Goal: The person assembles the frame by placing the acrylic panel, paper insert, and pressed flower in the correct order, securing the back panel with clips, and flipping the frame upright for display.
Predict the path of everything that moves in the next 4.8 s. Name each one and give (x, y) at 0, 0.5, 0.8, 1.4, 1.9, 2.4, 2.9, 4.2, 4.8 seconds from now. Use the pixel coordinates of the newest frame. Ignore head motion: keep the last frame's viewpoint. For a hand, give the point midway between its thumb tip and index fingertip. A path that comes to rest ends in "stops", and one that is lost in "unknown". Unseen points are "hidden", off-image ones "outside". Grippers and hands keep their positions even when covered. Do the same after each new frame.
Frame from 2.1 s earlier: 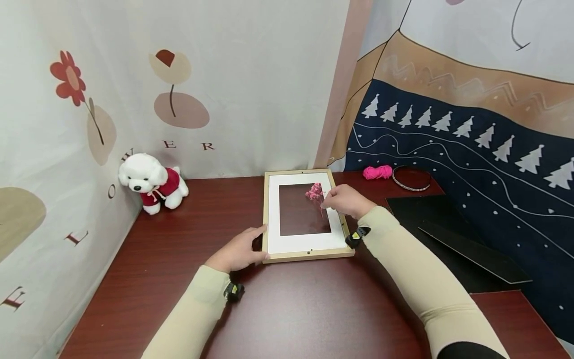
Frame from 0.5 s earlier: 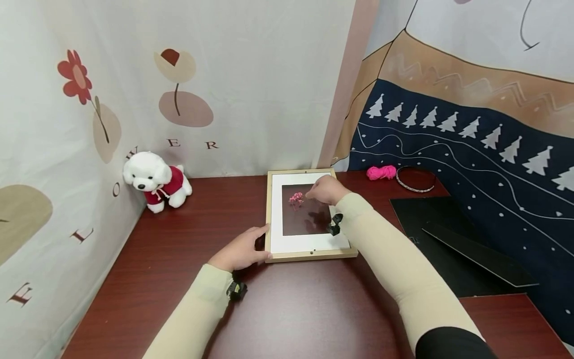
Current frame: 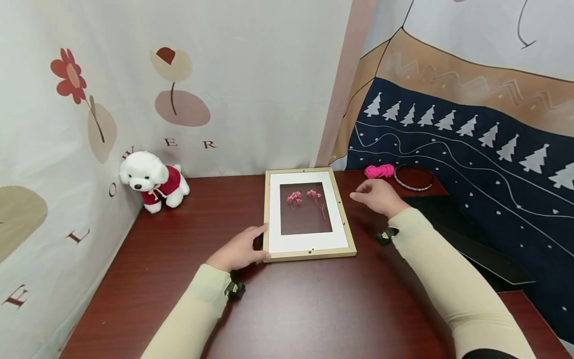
black back panel with stand: (459, 237) (459, 237) (459, 237) (451, 245) (452, 245) (451, 245) (451, 245) (380, 205) (330, 199)
right hand: (347, 195) (409, 208) (443, 221) (478, 257) (480, 260) (480, 260) (481, 260) (406, 212) (354, 205)

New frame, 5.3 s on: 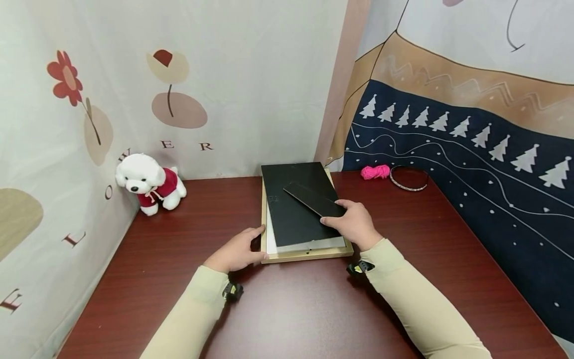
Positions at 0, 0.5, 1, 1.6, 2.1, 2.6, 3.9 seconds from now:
right hand: (321, 211) (318, 215) (316, 217) (316, 220) (315, 222) (311, 225) (303, 235)

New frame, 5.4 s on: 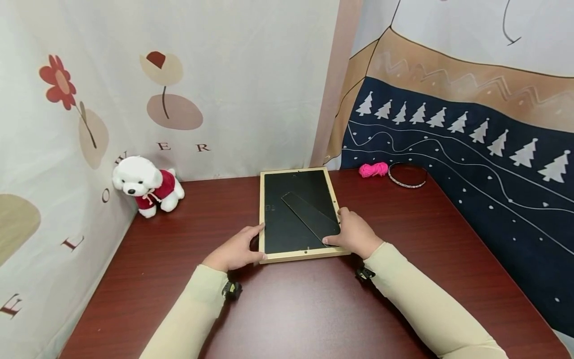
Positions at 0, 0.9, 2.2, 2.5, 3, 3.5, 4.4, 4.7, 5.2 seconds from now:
black back panel with stand: (300, 210) (300, 210) (300, 210) (300, 210) (303, 216) (309, 231) stops
light wooden picture frame: (300, 214) (300, 214) (300, 214) (301, 214) (304, 220) (309, 234) stops
left hand: (256, 240) (262, 239) (262, 240) (262, 240) (263, 249) (266, 268) (258, 218) (258, 216) (260, 211)
right hand: (325, 229) (329, 231) (326, 230) (327, 230) (330, 227) (331, 212) (330, 209) stops

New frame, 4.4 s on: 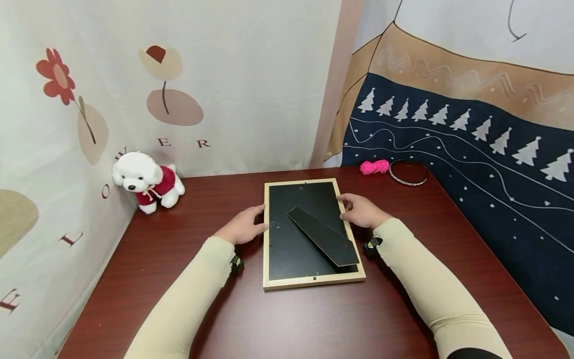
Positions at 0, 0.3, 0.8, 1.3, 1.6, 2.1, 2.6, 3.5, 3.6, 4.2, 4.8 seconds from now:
right hand: (331, 207) (330, 206) (332, 203) (333, 203) (332, 204) (332, 204) (320, 193) (302, 190) stops

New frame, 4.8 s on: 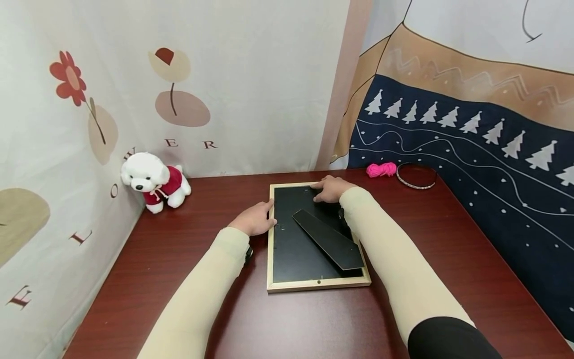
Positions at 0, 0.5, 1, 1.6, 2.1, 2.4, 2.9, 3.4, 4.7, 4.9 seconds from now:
black back panel with stand: (314, 231) (314, 231) (314, 231) (313, 229) (302, 206) (290, 190) (288, 178) (285, 178) (279, 175) (277, 174)
light wooden picture frame: (315, 234) (315, 234) (315, 234) (314, 232) (302, 207) (290, 189) (287, 175) (284, 174) (278, 170) (276, 169)
left hand: (266, 209) (266, 210) (261, 220) (263, 222) (247, 198) (238, 188) (235, 183) (235, 184) (238, 202) (241, 205)
right hand: (305, 192) (312, 188) (332, 201) (331, 208) (326, 189) (323, 182) (317, 197) (316, 215) (319, 214) (325, 211)

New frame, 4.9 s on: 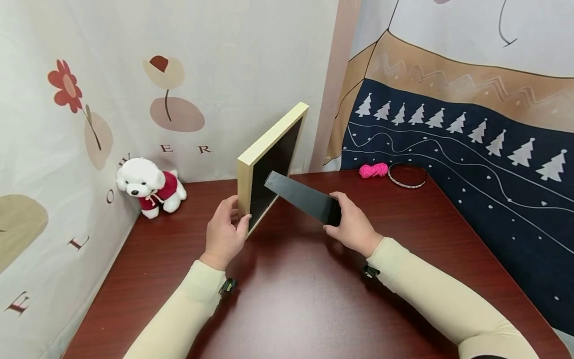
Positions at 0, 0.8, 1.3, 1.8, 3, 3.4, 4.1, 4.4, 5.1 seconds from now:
pink dried flower sprig: hidden hidden hidden (281, 190) (285, 192) (293, 196) (300, 197) (303, 197) (305, 195)
black back panel with stand: (272, 176) (308, 193) (313, 196) (322, 206) hidden hidden hidden hidden hidden
light wooden picture frame: (270, 171) (277, 167) (278, 171) (286, 177) (289, 179) (292, 187) (298, 200) stops
left hand: (237, 206) (254, 214) (261, 219) (269, 223) (274, 230) (290, 238) (243, 199) (238, 196) (239, 203)
right hand: (319, 211) (326, 203) (324, 201) (327, 207) (309, 199) (325, 188) (336, 176) (339, 171) (331, 162)

